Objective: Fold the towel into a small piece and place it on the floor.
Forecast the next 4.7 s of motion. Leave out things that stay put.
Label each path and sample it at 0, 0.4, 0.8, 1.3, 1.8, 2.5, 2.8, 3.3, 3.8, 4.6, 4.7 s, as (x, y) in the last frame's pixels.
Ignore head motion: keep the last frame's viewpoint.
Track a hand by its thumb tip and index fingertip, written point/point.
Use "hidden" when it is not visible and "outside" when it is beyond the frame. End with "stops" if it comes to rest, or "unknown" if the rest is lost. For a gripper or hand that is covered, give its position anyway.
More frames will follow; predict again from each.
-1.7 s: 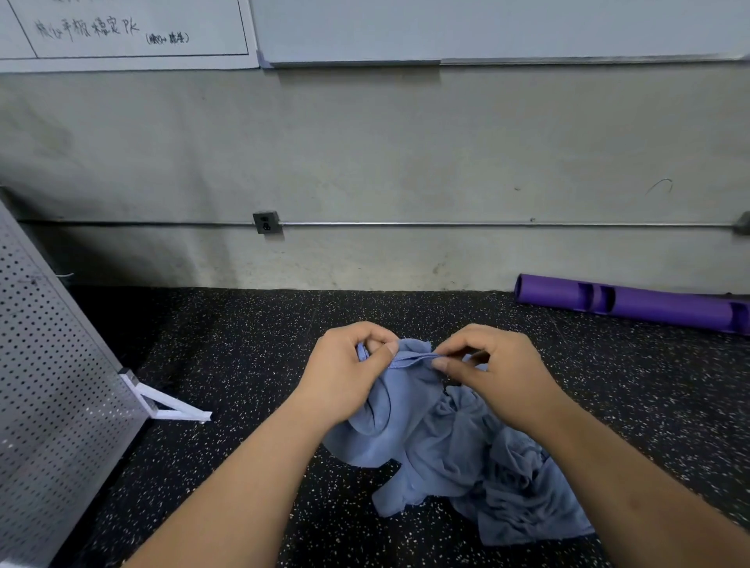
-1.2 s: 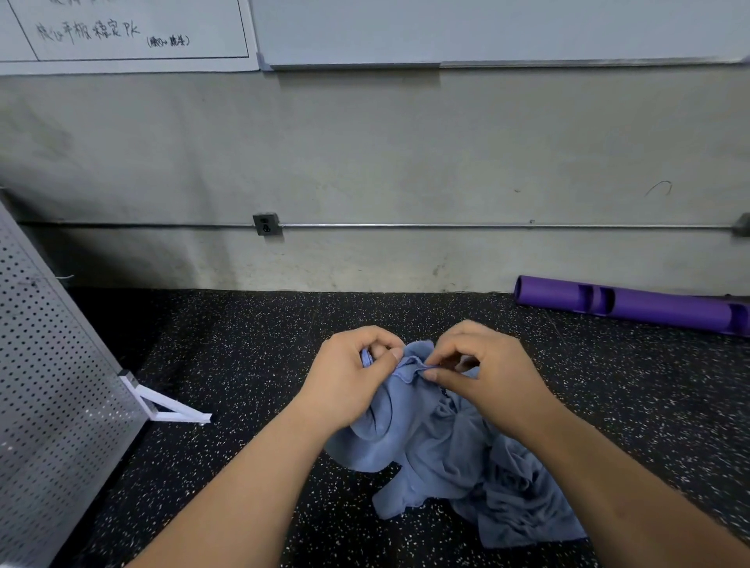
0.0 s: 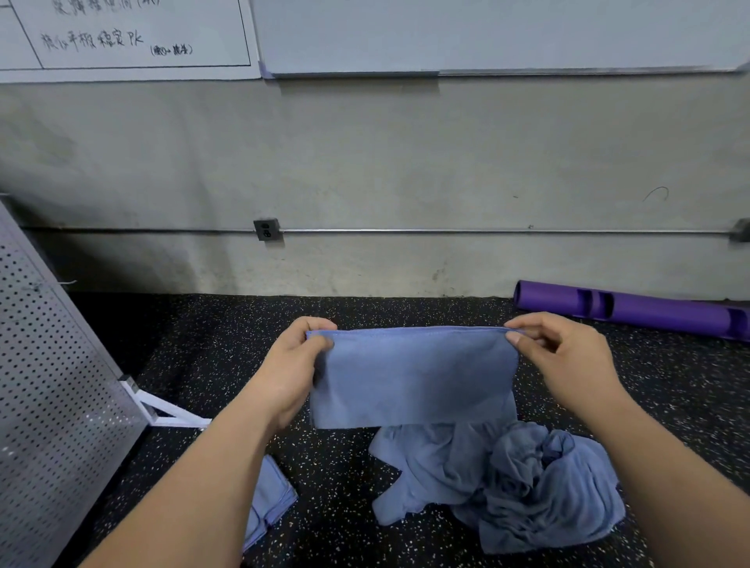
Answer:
blue towel: (415, 377) (420, 380) (427, 392) (439, 372) (431, 373) (427, 408) (423, 401) (421, 418) (407, 417) (408, 400) (409, 401)
left hand: (331, 342)/(337, 332) (333, 357)/(330, 349) (342, 368)/(335, 361) (338, 354)/(341, 334) (333, 345)/(334, 343) (339, 339)/(336, 352) (331, 367)/(334, 380) (297, 358)/(308, 370) (302, 389)/(303, 364) (317, 388)/(321, 371) (317, 383)/(320, 371)
right hand: (513, 338)/(509, 331) (520, 360)/(516, 347) (530, 371)/(528, 362) (538, 346)/(540, 337) (531, 347)/(530, 347) (506, 362)/(496, 351) (512, 389)/(505, 391) (532, 369)/(536, 351) (512, 407)/(500, 386) (492, 382)/(485, 359) (493, 382)/(486, 361)

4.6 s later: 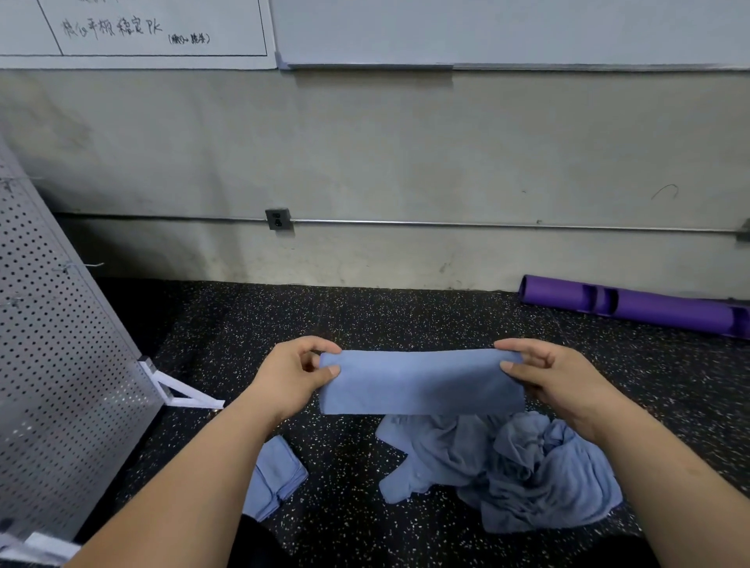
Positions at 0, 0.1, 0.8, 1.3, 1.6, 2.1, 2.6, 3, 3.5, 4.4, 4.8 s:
blue towel: (422, 382) (422, 383) (421, 383) (419, 364) (418, 377) (422, 373) (420, 367) (423, 367) (421, 364) (416, 357) (410, 357)
left hand: (336, 369)/(339, 352) (335, 364)/(339, 353) (336, 381)/(338, 357) (329, 340)/(330, 352) (329, 342)/(331, 338) (332, 388)/(336, 348) (336, 338)/(340, 355) (335, 358)/(340, 351) (329, 350)/(329, 330) (347, 354)/(345, 320) (368, 343)/(367, 308)
right hand: (502, 367)/(496, 345) (502, 366)/(496, 347) (498, 377)/(495, 350) (508, 342)/(497, 359) (504, 342)/(489, 340) (506, 363)/(500, 342) (505, 341)/(496, 336) (512, 350)/(502, 346) (511, 352)/(502, 341) (485, 351)/(479, 333) (455, 344)/(450, 320)

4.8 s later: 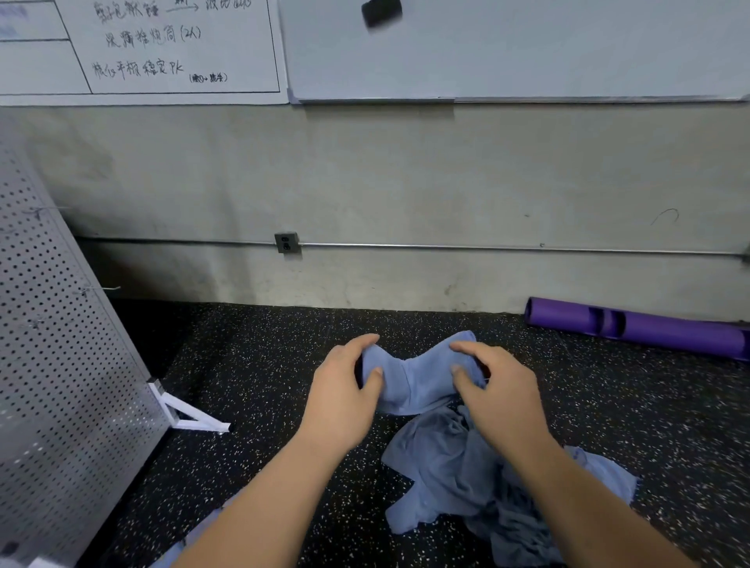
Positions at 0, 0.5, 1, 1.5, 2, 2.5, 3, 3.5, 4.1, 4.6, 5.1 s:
blue towel: (416, 381) (405, 373) (395, 351) (417, 396) (412, 422) (337, 426) (226, 449) (164, 532) outside outside outside
left hand: (375, 366)/(373, 331) (394, 381)/(384, 343) (373, 361)/(367, 340) (398, 357)/(390, 350) (400, 393)/(389, 376) (319, 415)/(314, 410) (212, 452)/(215, 410) (146, 567)/(143, 509) outside/(131, 564) outside outside/(139, 544)
right hand: (459, 368)/(455, 343) (418, 391)/(424, 338) (433, 379)/(426, 343) (427, 372)/(433, 359) (425, 371)/(420, 367) (351, 401)/(352, 404) (239, 432)/(260, 387) (174, 531)/(172, 486) outside/(167, 539) outside/(169, 550) (178, 561)/(165, 524)

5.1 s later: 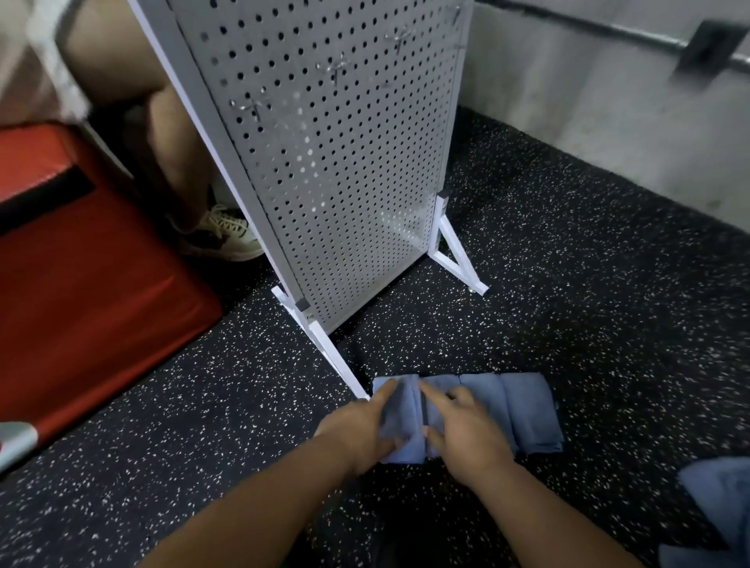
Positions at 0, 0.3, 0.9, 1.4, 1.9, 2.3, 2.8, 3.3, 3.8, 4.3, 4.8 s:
left hand: (407, 438)/(395, 375) (485, 429)/(481, 335) outside outside outside outside outside outside unknown
right hand: (425, 422)/(422, 374) (522, 435)/(524, 370) outside outside outside outside outside outside unknown

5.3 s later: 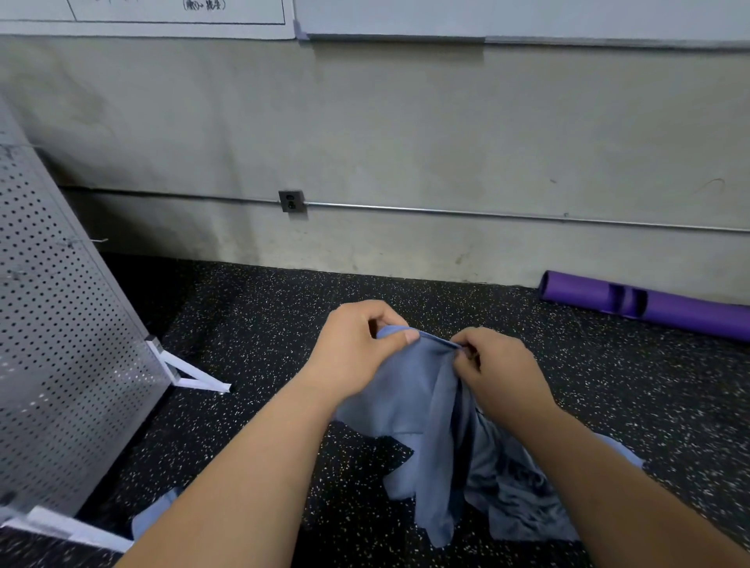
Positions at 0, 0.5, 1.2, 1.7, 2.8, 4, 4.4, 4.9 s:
blue towel with logo: (420, 410) (423, 411) (463, 412) (434, 447) (430, 440) (422, 414) (432, 391) (443, 443)
left hand: (416, 337)/(408, 337) (390, 323)/(382, 325) (435, 353)/(437, 330) (439, 355)/(440, 357) (430, 351)/(433, 354) (404, 339)/(404, 348) (365, 329)/(367, 338) (387, 344)/(390, 334)
right hand: (462, 355)/(451, 354) (496, 380)/(487, 381) (480, 355)/(481, 363) (469, 374)/(471, 374) (467, 370)/(472, 373) (483, 366)/(487, 370) (506, 363)/(513, 363) (497, 349)/(482, 341)

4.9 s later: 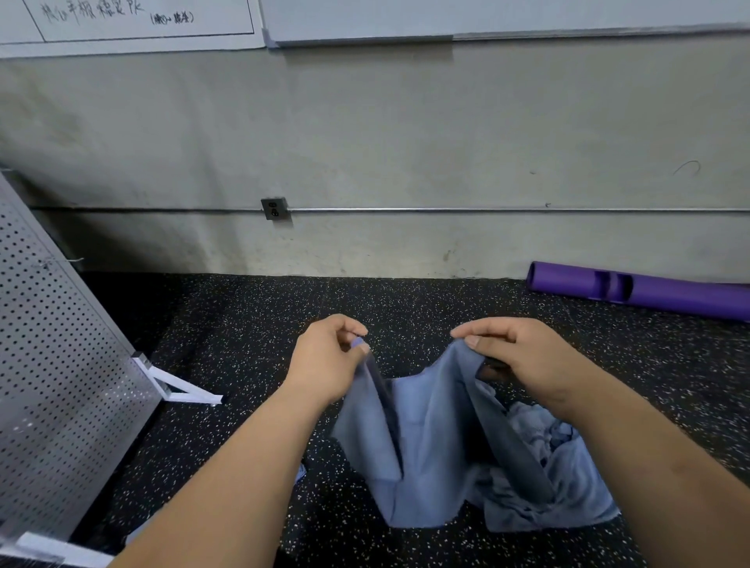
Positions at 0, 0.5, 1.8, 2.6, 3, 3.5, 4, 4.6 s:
blue towel with logo: (428, 439) (420, 413) (403, 424) (412, 427) (405, 401) (406, 375) (410, 375) (420, 374)
left hand: (364, 345)/(366, 335) (392, 347)/(399, 333) (413, 352)/(411, 335) (409, 354)/(410, 352) (348, 317)/(352, 317) (305, 310)/(309, 304) (303, 314)/(304, 313) (307, 322)/(310, 321)
right hand: (469, 343)/(453, 336) (449, 350)/(439, 343) (427, 356)/(429, 356) (423, 371)/(422, 360) (463, 389)/(471, 388) (509, 355)/(509, 354) (531, 328)/(527, 323) (531, 329)/(535, 323)

